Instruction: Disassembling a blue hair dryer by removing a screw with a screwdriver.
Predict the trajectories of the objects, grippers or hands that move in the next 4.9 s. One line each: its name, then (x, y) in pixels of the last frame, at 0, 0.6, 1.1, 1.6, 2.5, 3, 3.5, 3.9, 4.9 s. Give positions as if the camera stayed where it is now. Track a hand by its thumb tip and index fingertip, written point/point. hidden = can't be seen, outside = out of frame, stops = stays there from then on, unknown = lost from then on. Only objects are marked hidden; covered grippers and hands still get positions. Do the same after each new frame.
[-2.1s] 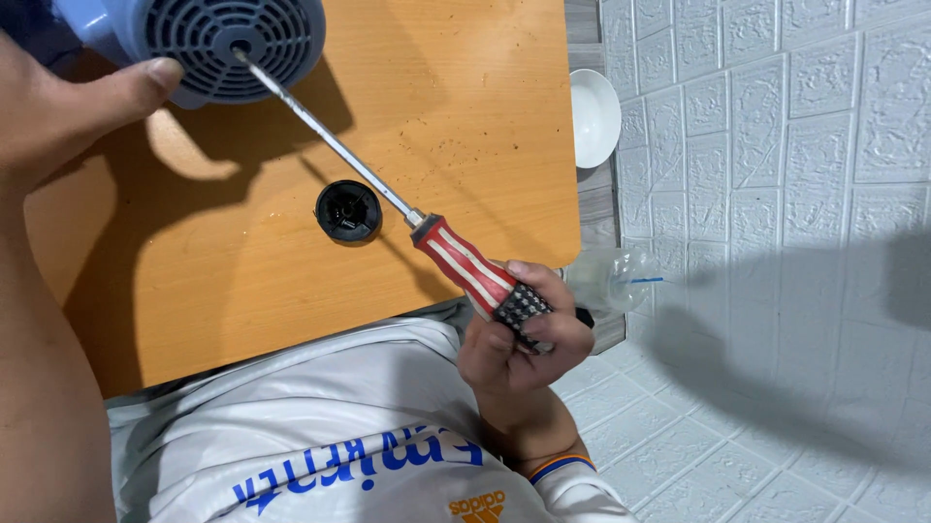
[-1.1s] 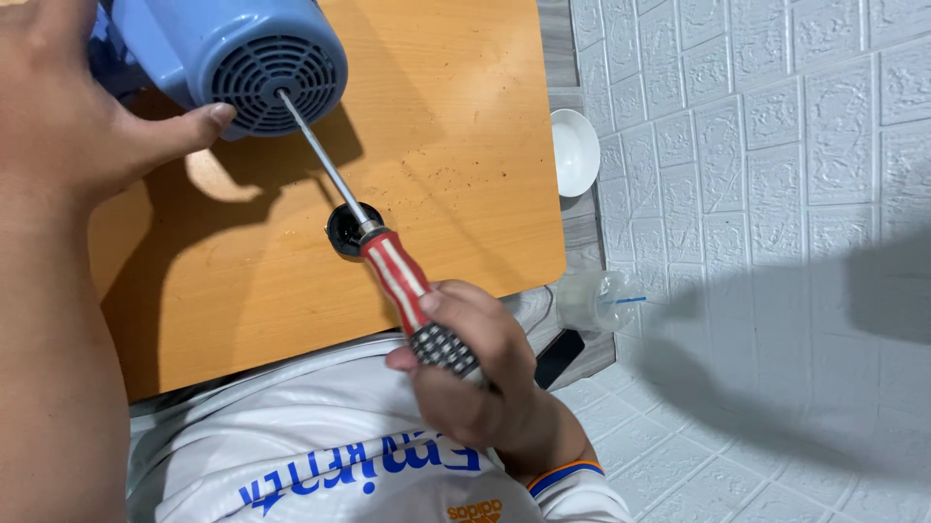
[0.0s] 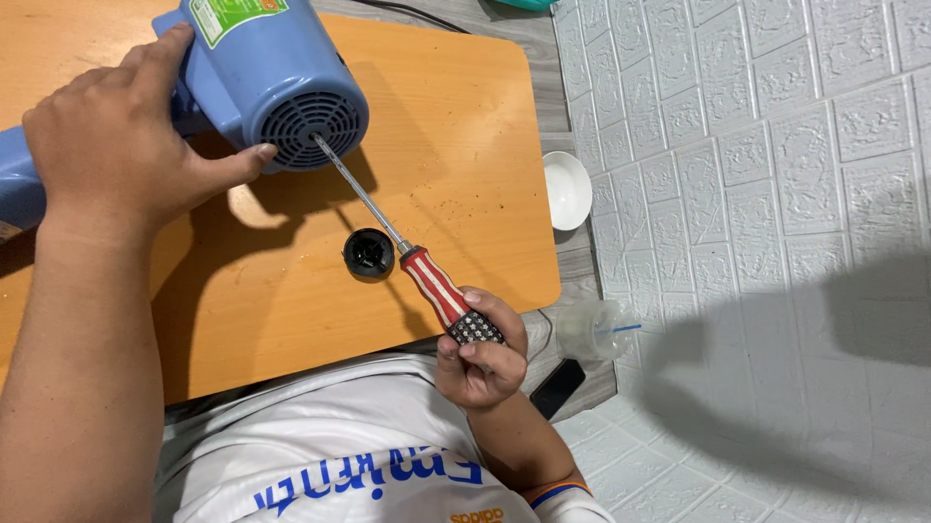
screwdriver with stars-and-stripes handle: (404, 247) (406, 242) (412, 237) (403, 237) (400, 235) (414, 233) (412, 237) (407, 239) (483, 255)
right hand: (451, 346)/(473, 349) (455, 333)/(482, 340) (464, 326)/(495, 331) (455, 326)/(484, 333) (438, 328)/(464, 332) (469, 307)/(491, 311) (469, 314)/(488, 318) (461, 317)/(479, 323) (581, 302)/(587, 300)

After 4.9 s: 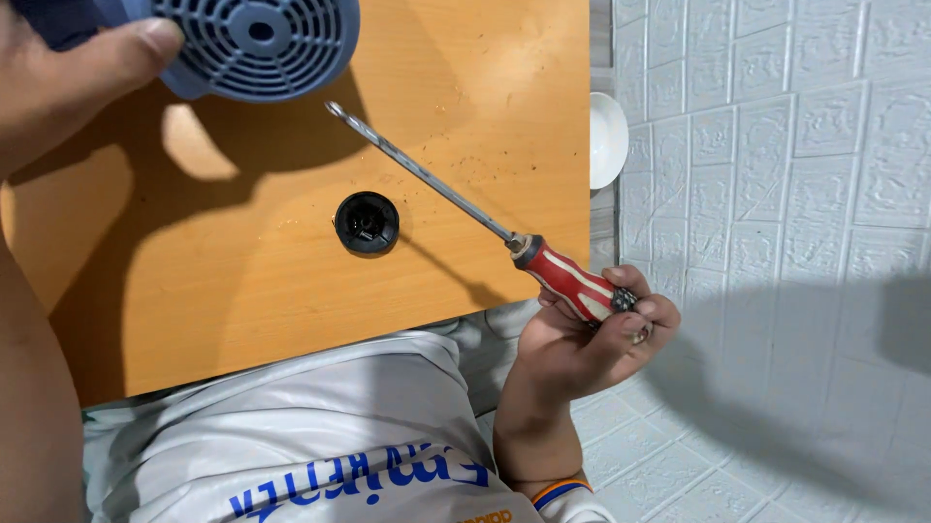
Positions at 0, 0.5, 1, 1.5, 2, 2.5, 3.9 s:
screwdriver with stars-and-stripes handle: (514, 241) (429, 220) (419, 207) (430, 221) (430, 225) (453, 209) (383, 251)
right hand: (637, 320)/(638, 309) (514, 358)/(553, 362) (505, 347)/(543, 358) (489, 333)/(514, 333) (482, 333)/(503, 334) (523, 302)/(538, 307) (380, 374)/(379, 363)

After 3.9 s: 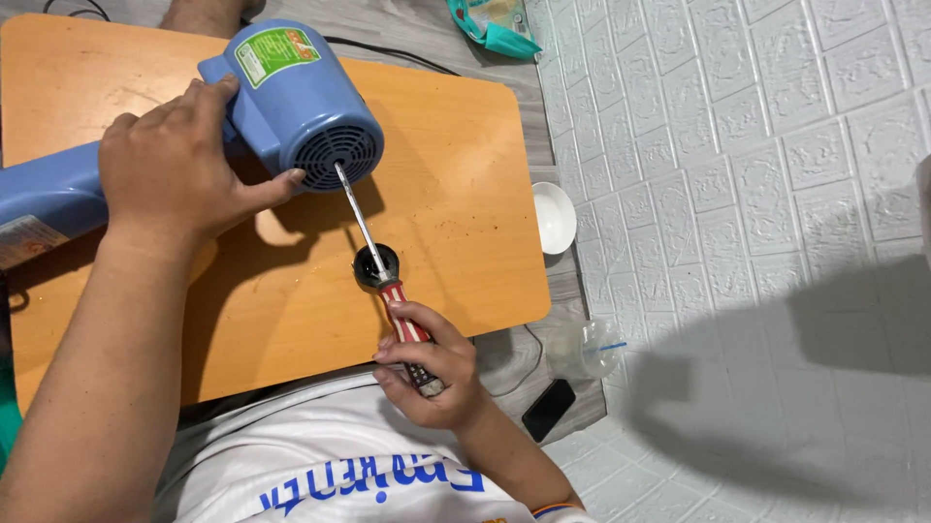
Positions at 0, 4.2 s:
screwdriver with stars-and-stripes handle: (384, 275) (402, 248)
right hand: (384, 368)/(384, 355) (435, 339)/(448, 327)

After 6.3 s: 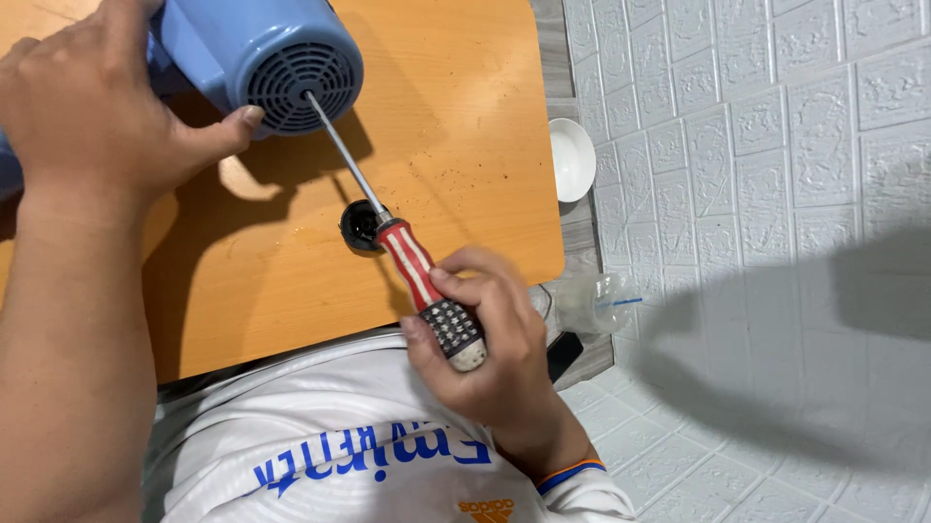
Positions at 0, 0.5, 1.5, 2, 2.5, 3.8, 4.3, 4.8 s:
blue hair dryer body: (240, 41) (218, 26) (219, 37) (219, 74) (219, 74) hidden hidden (239, 50)
screwdriver with stars-and-stripes handle: (384, 216) (396, 203) (425, 241) (465, 231) (486, 212) (478, 178) (471, 171) (471, 171)
left hand: (256, 106)/outside (255, 114)/outside (238, 95)/outside (157, 232)/(129, 197) (69, 269)/(56, 255) unknown
right hand: (408, 324)/(440, 280) (417, 328)/(459, 295) (460, 327)/(493, 332) (521, 265)/(534, 261) (534, 247)/(545, 239) (494, 234)/(510, 239) (426, 255)/(429, 248) (59, 253)/(53, 253)

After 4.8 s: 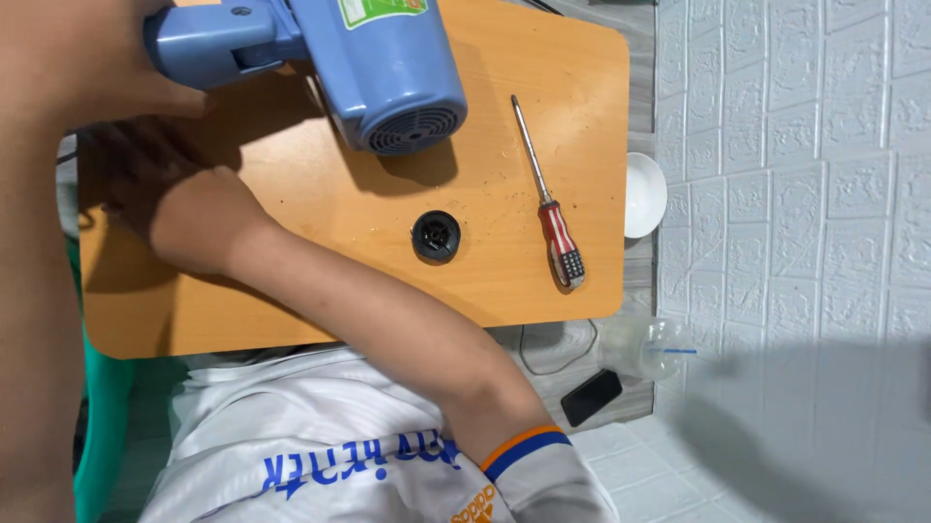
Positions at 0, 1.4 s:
blue hair dryer body: (349, 61) (350, 90)
left hand: (195, 99)/(157, 33) (221, 144)/(193, 61)
right hand: (169, 220)/(163, 219) (465, 248)/(469, 246)

